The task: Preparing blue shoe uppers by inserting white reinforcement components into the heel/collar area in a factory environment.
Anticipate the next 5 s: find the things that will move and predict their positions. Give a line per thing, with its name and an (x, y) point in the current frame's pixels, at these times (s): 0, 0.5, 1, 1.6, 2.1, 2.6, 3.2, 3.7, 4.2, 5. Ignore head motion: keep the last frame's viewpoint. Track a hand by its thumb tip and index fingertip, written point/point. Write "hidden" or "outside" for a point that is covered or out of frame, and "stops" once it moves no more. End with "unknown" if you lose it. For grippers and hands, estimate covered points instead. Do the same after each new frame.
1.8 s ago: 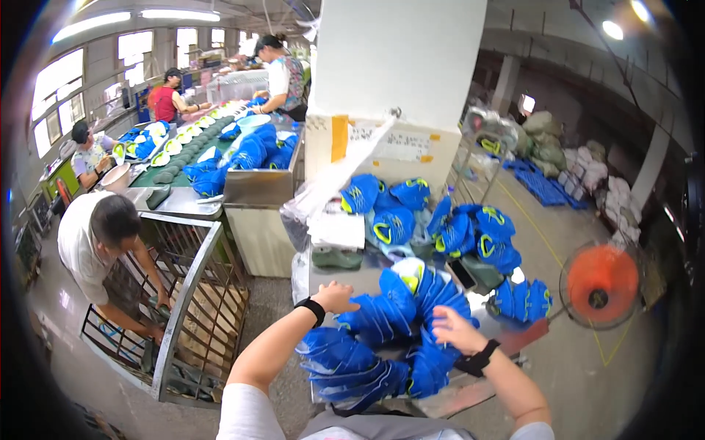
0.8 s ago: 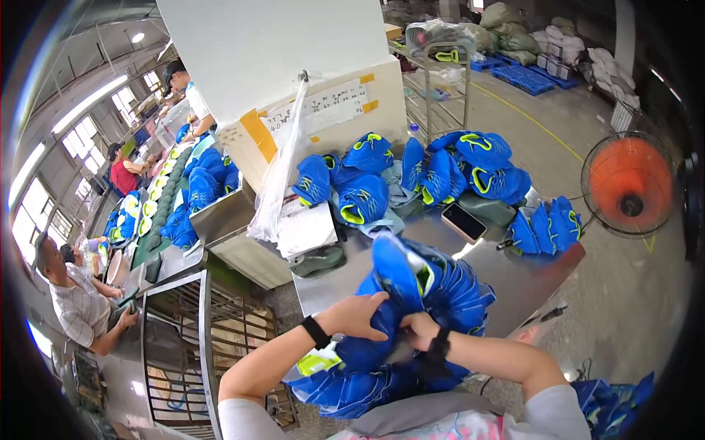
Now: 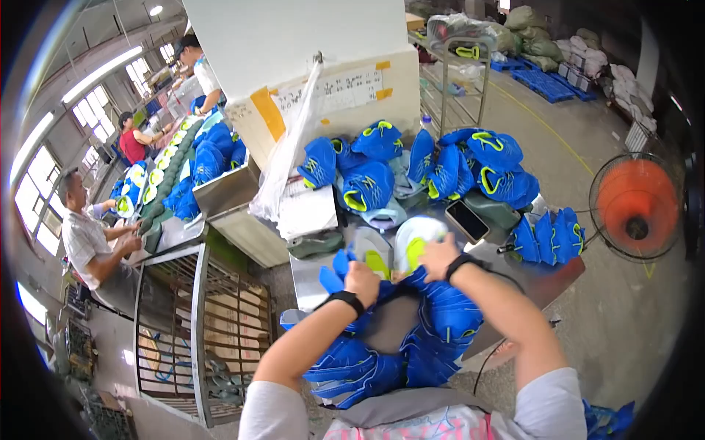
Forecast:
stack of nested blue shoe uppers: (347, 368) (347, 360) (343, 339) stops
short stack of nested blue shoe uppers: (356, 264) (365, 267) (360, 279) (355, 279) (365, 267) stops
long stack of nested blue shoe uppers: (443, 302) (454, 299) (452, 298) (450, 287) (446, 286) (449, 290) (446, 289) (452, 284) (457, 278) (467, 274)
white tie string: hidden hidden hidden hidden hidden hidden (401, 238) (403, 253) (327, 231) (506, 216)
left hand: (373, 299)/(368, 282) (396, 290)/(399, 281) (404, 289)/(401, 285) (408, 278)/(400, 271) (400, 268)/(399, 271) (403, 265)/(399, 266) (379, 199)/(385, 206) (384, 258)/(383, 261) (356, 233)/(355, 242) (453, 258)/(451, 247)
right hand: (431, 276)/(430, 262) (448, 266)/(440, 258) (413, 278)/(411, 274) (418, 243)/(419, 248) (414, 247)/(415, 255) (410, 255)/(413, 261) (411, 269)/(415, 269) (430, 251)/(434, 255) (453, 235)/(449, 235) (609, 199)/(604, 194)

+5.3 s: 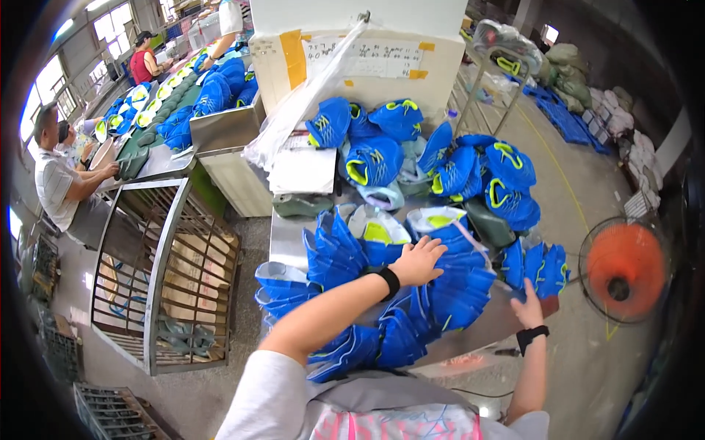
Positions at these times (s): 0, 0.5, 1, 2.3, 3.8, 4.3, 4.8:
stack of nested blue shoe uppers: (314, 324) (291, 335) (278, 331) (269, 295) (235, 283) (236, 273) (277, 270)
short stack of nested blue shoe uppers: (352, 244) (352, 244) (352, 244) (337, 239) (336, 237) (350, 270) (359, 248)
long stack of nested blue shoe uppers: (449, 288) (440, 296) (436, 303) (435, 284) stops
left hand: (439, 273)/(443, 248) (341, 390)/(340, 350) (315, 345)/(327, 332) (287, 333)/(246, 296) (276, 309)/(259, 279) (277, 294)/(275, 256) (305, 285)/(306, 268)
right hand: (517, 297)/(528, 278) (365, 390)/(362, 380) (373, 367)/(381, 348) (369, 269)/(378, 252) (299, 244)/(333, 245) (331, 282)/(348, 279) (327, 270)/(356, 265)

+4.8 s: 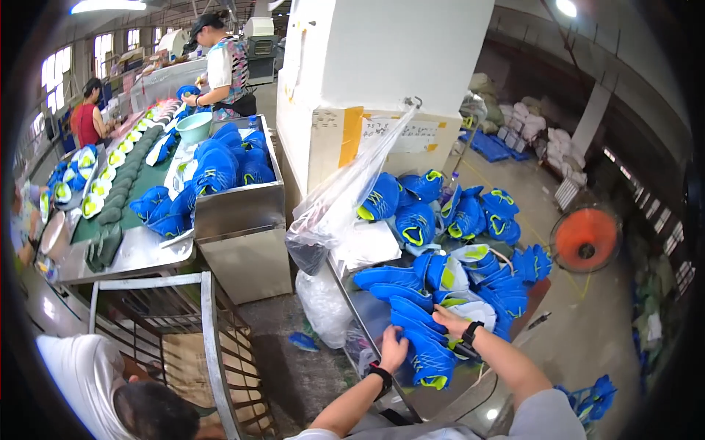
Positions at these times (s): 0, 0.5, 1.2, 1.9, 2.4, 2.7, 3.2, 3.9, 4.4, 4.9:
stack of nested blue shoe uppers: (416, 328) (425, 332) (472, 332) (444, 314) (423, 300) (420, 300) (413, 312) (423, 334) (417, 338) (412, 338)
single blue shoe upper with lime collar: (303, 342) (303, 342) (303, 342) (261, 318) (263, 287) (324, 323) (469, 369) (525, 356) (516, 348) (516, 362)
left hand: (405, 338)/(397, 326) (418, 346)/(412, 332) (297, 383)/(294, 382) (300, 374)/(296, 372) (322, 344)/(314, 339) (376, 365)/(371, 354) (440, 400)/(447, 389) (414, 305)/(406, 278) (424, 342)/(425, 337) (416, 368)/(414, 348)
right hand: (435, 314)/(434, 307) (439, 348)/(442, 319) (470, 349)/(477, 340) (451, 345)/(459, 336) (459, 339)/(468, 328) (449, 331)/(451, 313) (434, 326)/(429, 319) (439, 363)/(436, 333) (438, 363)/(439, 340) (449, 336)/(450, 311)

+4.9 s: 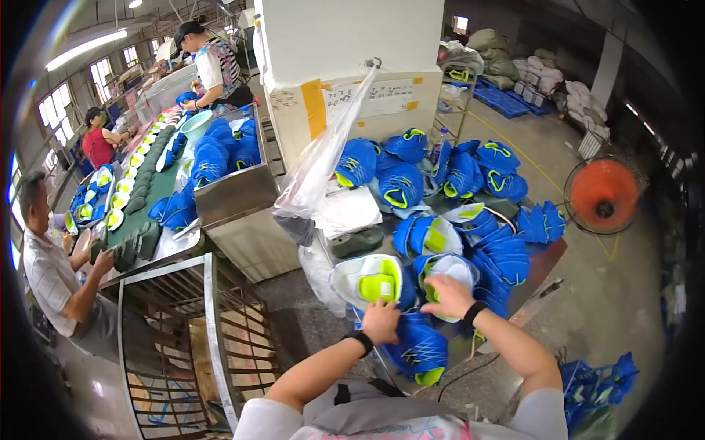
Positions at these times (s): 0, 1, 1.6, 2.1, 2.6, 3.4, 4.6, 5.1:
stack of nested blue shoe uppers: (391, 308) (379, 321) (370, 323) (241, 261) (176, 254) (164, 184) (187, 195) (187, 196)
short stack of nested blue shoe uppers: (441, 264) (433, 254) (429, 267) (353, 211) (244, 193) (203, 120) (210, 156) (193, 134)
single blue shoe upper with lime collar: (420, 354) (408, 360) (401, 365) (288, 278) (229, 272) hidden hidden hidden
left hand: (394, 340)/(394, 318) (379, 367)/(380, 344) (370, 360)/(367, 341) (247, 291)/(233, 270) (191, 282)/(176, 271) (168, 194)/(156, 194) (183, 182)/(180, 176) (195, 194)/(179, 189)
right hand: (427, 307)/(429, 280) (437, 237)/(427, 235) (437, 249)/(431, 249) (370, 199)/(363, 194) (249, 175)/(243, 171) (213, 111)/(210, 112) (218, 140)/(220, 140) (203, 137)/(200, 137)

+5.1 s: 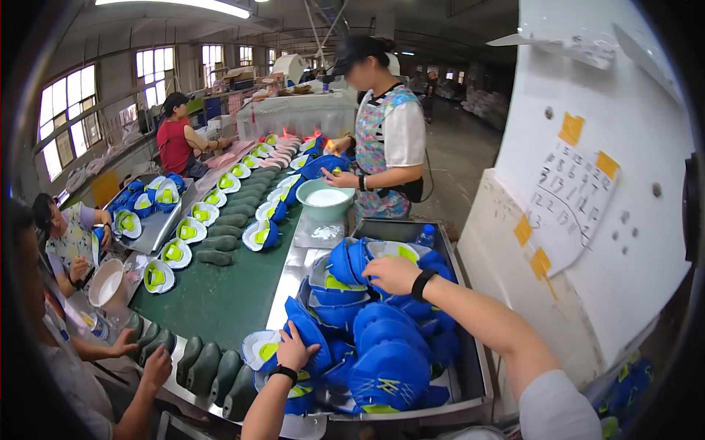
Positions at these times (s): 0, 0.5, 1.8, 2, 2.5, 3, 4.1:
stack of nested blue shoe uppers: (303, 343) (377, 396) hidden hidden hidden hidden hidden
short stack of nested blue shoe uppers: (358, 273) (462, 339) hidden hidden hidden hidden hidden
left hand: (320, 348)/(289, 323) (444, 376)/(444, 351) unknown
right hand: (375, 285)/(367, 279) outside unknown

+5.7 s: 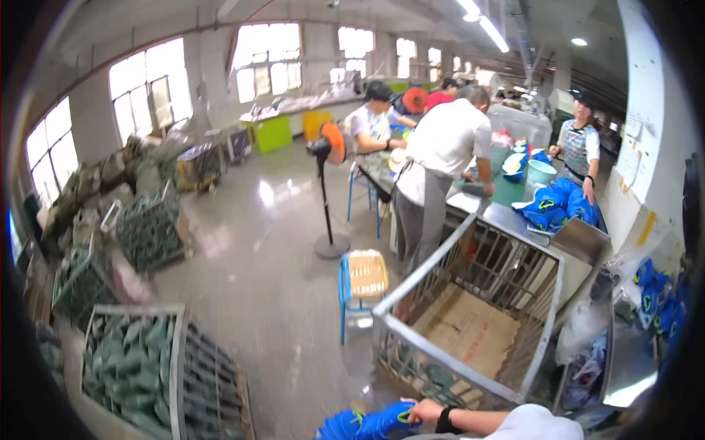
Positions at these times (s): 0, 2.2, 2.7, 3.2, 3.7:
long stack of nested blue shoe uppers: (369, 423) (264, 161) (290, 132) (311, 123) (344, 117)
left hand: outside (248, 170)/(249, 169) (274, 135)/(278, 135) (302, 123)/(308, 124) (348, 110)/(353, 112)
right hand: (408, 413)/(409, 420) (282, 155)/(280, 157) (306, 136)/(304, 138) (325, 129)/(323, 130) (344, 125)/(344, 123)

